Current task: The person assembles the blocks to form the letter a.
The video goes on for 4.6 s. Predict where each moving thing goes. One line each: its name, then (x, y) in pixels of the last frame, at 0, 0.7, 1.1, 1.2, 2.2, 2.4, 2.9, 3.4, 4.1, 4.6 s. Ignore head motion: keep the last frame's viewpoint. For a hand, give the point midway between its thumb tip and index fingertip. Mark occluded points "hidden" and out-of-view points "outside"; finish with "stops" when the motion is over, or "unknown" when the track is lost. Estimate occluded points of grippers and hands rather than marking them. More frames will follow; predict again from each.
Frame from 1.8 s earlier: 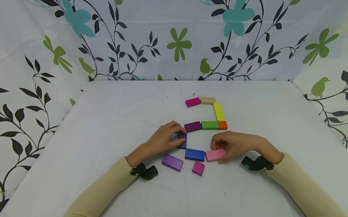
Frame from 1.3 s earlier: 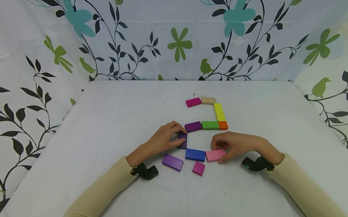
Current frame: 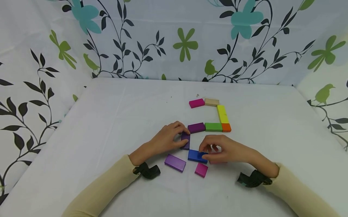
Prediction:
bright purple rectangular block: (175, 163) (175, 163) (175, 163) (175, 163) (174, 167) (176, 165) (184, 157) (189, 155) (202, 152) (212, 146)
right hand: (199, 155) (180, 161) (174, 165) (172, 167) (172, 168) (174, 167) (183, 159) (188, 157) (202, 155) (213, 150)

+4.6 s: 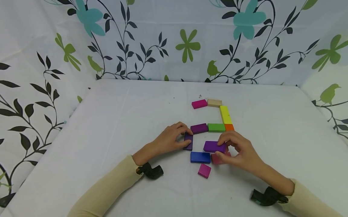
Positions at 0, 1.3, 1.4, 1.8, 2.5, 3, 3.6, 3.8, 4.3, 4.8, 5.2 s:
bright purple rectangular block: (215, 146) (236, 141) (237, 141) (237, 142) (237, 143) (237, 141) (236, 140) stops
right hand: (216, 150) (235, 143) (235, 144) (235, 147) (235, 149) (235, 146) (235, 147) (234, 147) (232, 147) (221, 155) (212, 162)

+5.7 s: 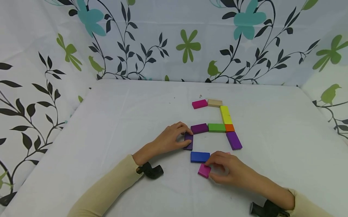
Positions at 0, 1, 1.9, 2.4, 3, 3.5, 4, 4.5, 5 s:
small magenta square block: (204, 171) (203, 175) (208, 171) (213, 162) (218, 155) (223, 150) (228, 150) (232, 152) (236, 153)
right hand: (204, 171) (201, 179) (204, 173) (210, 164) (215, 157) (219, 153) (224, 152) (228, 153) (232, 156)

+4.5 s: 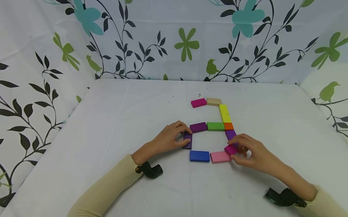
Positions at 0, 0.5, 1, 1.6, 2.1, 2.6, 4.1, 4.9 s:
small magenta square block: (231, 150) (235, 152) stops
left hand: (187, 138) (187, 138) (187, 138) (187, 138) (187, 138) (187, 138) (163, 140) (163, 140)
right hand: (227, 152) (231, 154) (232, 158) (232, 154) (236, 144) stops

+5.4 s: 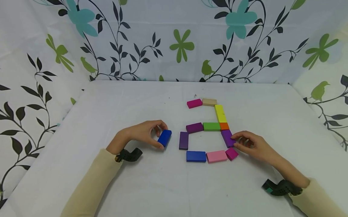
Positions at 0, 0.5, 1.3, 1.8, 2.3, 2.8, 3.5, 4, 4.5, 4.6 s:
blue rectangular block: (165, 138) (172, 132) (185, 138) (194, 142) (204, 145) (217, 154) (229, 166) (229, 175) stops
left hand: (163, 138) (170, 133) (184, 138) (192, 142) (203, 146) (215, 154) (227, 166) (228, 175) (226, 164) (222, 160)

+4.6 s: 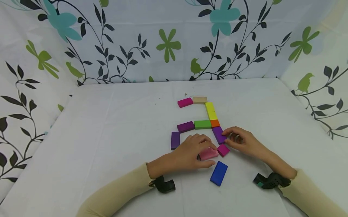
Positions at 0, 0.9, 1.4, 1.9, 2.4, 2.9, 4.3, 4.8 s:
blue rectangular block: (219, 174) (219, 174) (219, 174) (219, 174) (220, 175) (220, 177) (225, 163) (230, 162)
left hand: (212, 157) (204, 154) stops
right hand: (221, 139) (222, 143) (217, 160) (217, 173) (217, 176) (217, 178) (221, 164) (226, 163)

